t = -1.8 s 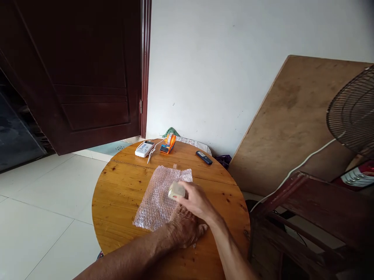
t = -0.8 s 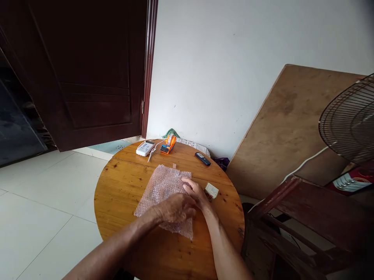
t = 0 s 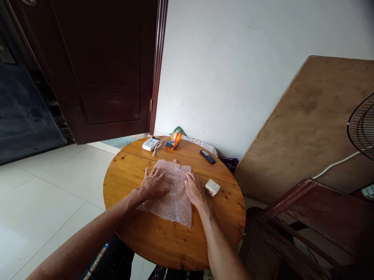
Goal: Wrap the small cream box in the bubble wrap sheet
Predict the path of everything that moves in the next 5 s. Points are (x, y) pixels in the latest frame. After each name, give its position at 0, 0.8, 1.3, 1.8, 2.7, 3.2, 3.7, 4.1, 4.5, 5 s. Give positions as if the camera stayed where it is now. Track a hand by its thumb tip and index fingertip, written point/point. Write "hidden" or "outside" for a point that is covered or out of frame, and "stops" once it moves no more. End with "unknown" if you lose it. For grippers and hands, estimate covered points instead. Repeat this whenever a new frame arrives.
small cream box: (212, 187) (212, 187) (210, 188) (183, 179) (170, 185) stops
pink bubble wrap sheet: (169, 193) (169, 193) (169, 193) (169, 193) (169, 193) (169, 193) (169, 193) (170, 193) (175, 179) (173, 178)
left hand: (170, 189)/(168, 174) (189, 208)/(187, 187) (189, 209)/(186, 188) (184, 203)/(186, 188) (165, 199)/(164, 178) (164, 200)/(165, 178) (150, 210)/(160, 193) (156, 207)/(161, 210) (164, 177)/(166, 177) (169, 180)/(167, 180)
right hand: (187, 180)/(184, 174) (191, 180)/(185, 175) (209, 190)/(211, 181) (183, 175)/(183, 174) (173, 192)/(171, 179) (173, 192)/(171, 178) (173, 193)/(172, 176) (172, 191)/(172, 177) (184, 182)/(182, 173) (179, 181)/(180, 185)

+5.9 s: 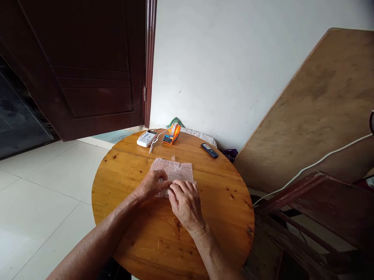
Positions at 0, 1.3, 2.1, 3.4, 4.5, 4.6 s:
left hand: (170, 181)/(165, 183) (156, 182)/(156, 183) (168, 186)/(170, 186) (173, 194)/(181, 186) (175, 192)/(174, 180) (174, 193)/(173, 183)
right hand: (170, 189)/(169, 189) (166, 190)/(165, 184) (183, 190)/(177, 181) (181, 182)/(180, 177) (180, 196)/(175, 175) (181, 198)/(175, 175)

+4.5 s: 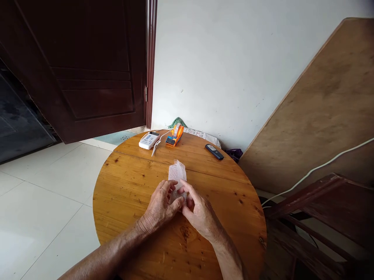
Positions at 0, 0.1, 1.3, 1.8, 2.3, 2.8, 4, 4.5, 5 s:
pink bubble wrap sheet: (177, 182) (177, 181) (179, 184) (180, 185) (180, 185) (178, 190) (181, 203) (182, 203) (178, 198)
left hand: (179, 199)/(177, 185) (178, 198)/(176, 188) (176, 200)/(186, 188) (176, 200)/(186, 193) (175, 200)/(186, 191) (175, 197)/(171, 178) (173, 206)/(177, 198) (174, 207)/(178, 198) (179, 200)/(174, 198)
right hand: (184, 202)/(178, 180) (185, 204)/(179, 180) (188, 187)/(180, 175) (179, 173)/(180, 167) (179, 166)/(178, 167) (182, 179)/(182, 181) (247, 238)/(231, 215) (253, 245)/(226, 215) (221, 211)/(208, 184)

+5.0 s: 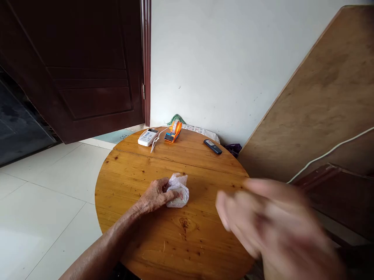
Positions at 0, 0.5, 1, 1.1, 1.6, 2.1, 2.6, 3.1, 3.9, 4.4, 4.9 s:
left hand: (179, 193)/(174, 192) (177, 194)/(171, 177) (173, 195)/(172, 190) (173, 195)/(172, 192) (176, 193)/(172, 193) (174, 195)/(176, 191) (173, 195)/(176, 192) (172, 195)/(171, 181) (175, 191)/(169, 172) (173, 193)/(174, 175) (173, 192)/(176, 181)
right hand: (217, 199)/(205, 175) (181, 195)/(179, 189) (179, 194)/(174, 186) (181, 188)/(175, 187) (176, 188)/(175, 195) (181, 181)/(177, 175) (174, 177)/(176, 178) (177, 192)/(176, 190) (174, 185)/(173, 170) (175, 174)/(174, 167) (177, 172)/(177, 166)

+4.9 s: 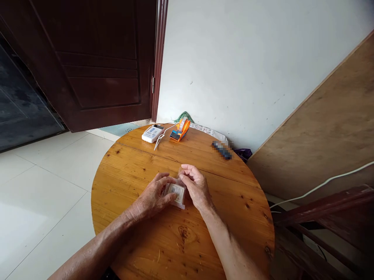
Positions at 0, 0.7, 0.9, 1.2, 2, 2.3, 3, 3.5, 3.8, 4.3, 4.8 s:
left hand: (173, 195)/(178, 184) (176, 189)/(177, 180) (177, 195)/(178, 180) (177, 196)/(178, 180) (173, 194)/(177, 188) (173, 193)/(177, 188) (175, 193)/(179, 186) (172, 194)/(178, 188) (170, 187)/(172, 182) (164, 176)/(163, 175) (165, 179)/(164, 177)
right hand: (180, 175)/(180, 168) (183, 176)/(181, 169) (183, 177)/(180, 171) (183, 179)/(178, 173) (190, 179)/(183, 180) (186, 182)/(178, 183) (185, 180)/(177, 175) (185, 181)/(178, 183) (192, 175)/(188, 173) (189, 184)/(184, 180) (185, 191)/(179, 177)

